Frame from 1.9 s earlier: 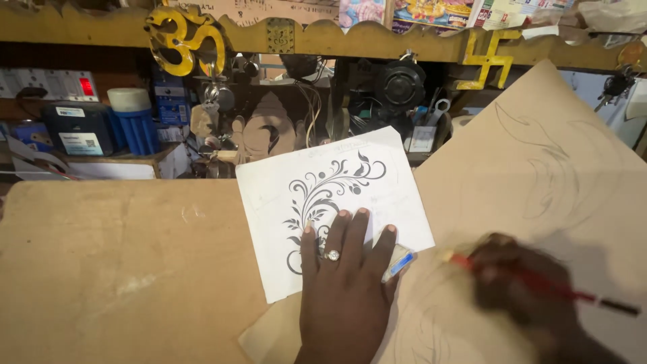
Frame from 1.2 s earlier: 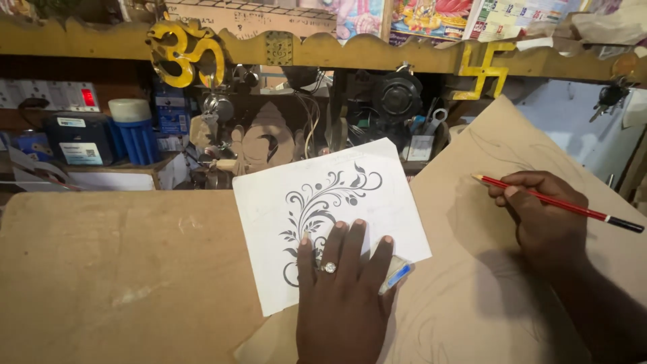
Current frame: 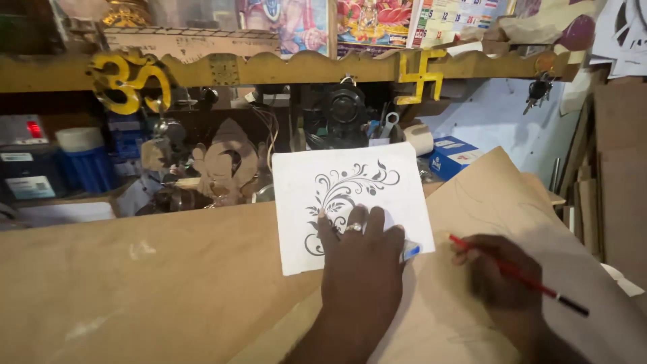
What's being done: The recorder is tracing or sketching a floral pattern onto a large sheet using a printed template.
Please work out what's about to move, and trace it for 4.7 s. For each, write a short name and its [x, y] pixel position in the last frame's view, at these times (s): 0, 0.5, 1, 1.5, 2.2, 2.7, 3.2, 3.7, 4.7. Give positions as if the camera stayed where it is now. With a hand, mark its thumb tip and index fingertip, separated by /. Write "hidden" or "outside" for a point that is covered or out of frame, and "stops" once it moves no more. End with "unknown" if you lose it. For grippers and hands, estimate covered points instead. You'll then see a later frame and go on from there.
red pencil with black end: [518, 274] [512, 287] [510, 292] [507, 294] [508, 289] [507, 285] [509, 284] [506, 284] [523, 285]
white floral template sheet: [352, 207] [324, 212] stops
eraser with blue sleeve: [409, 251] [388, 251] stops
left hand: [398, 259]/[395, 236] [385, 265]/[375, 224] stops
right hand: [477, 247]/[469, 241] [467, 263]/[459, 256] [456, 279]/[453, 270] [452, 278]/[451, 269] [458, 267]/[450, 260] [462, 260]/[454, 253] [465, 259]/[459, 252] [463, 261]/[454, 254] [475, 264]/[468, 255]

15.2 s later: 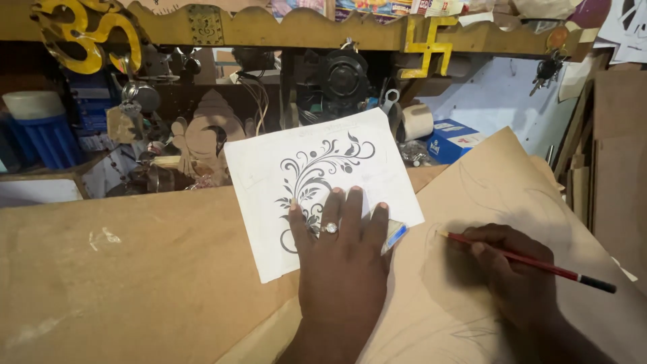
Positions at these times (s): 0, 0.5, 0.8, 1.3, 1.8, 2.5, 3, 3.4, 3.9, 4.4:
red pencil with black end: [527, 261] [528, 263] [527, 260] [528, 261] [538, 285] outside outside outside outside outside
right hand: [478, 245]/[469, 239] [481, 253]/[470, 246] [481, 247]/[470, 240] [481, 252]/[471, 246] [484, 266]/[470, 258] outside/[429, 353] outside outside outside outside/[427, 357]

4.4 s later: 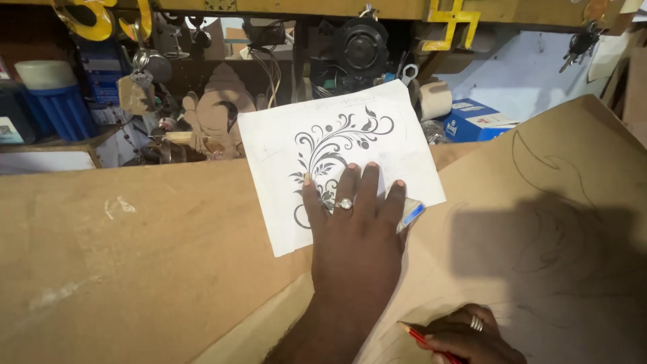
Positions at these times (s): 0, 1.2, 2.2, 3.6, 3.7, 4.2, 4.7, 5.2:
red pencil with black end: [440, 350] [457, 345] [456, 345] [446, 349] [453, 347] [484, 339] [502, 331] [475, 342]
right hand: [431, 343]/[436, 335] [437, 332]/[439, 328] [438, 332]/[439, 329] [431, 342]/[435, 335] [437, 335]/[440, 330] [455, 317]/[456, 314] [467, 309]/[464, 304] [453, 319]/[455, 313]

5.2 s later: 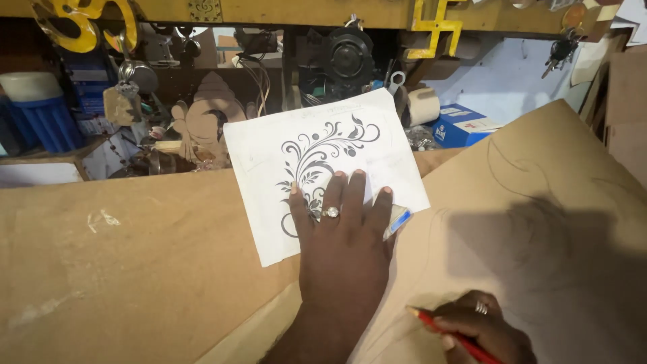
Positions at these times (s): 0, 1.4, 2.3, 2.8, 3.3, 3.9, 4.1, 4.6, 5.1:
red pencil with black end: [466, 345] [447, 344] [488, 337] [505, 325] [513, 319] [523, 308] [526, 305] [527, 290] [527, 275]
right hand: [445, 323]/[446, 317] [432, 333]/[435, 328] [455, 313]/[454, 309] [468, 301]/[463, 294] [470, 292]/[466, 282] [471, 279]/[466, 269] [474, 276]/[466, 265] [473, 262]/[467, 250] [474, 247]/[472, 235]

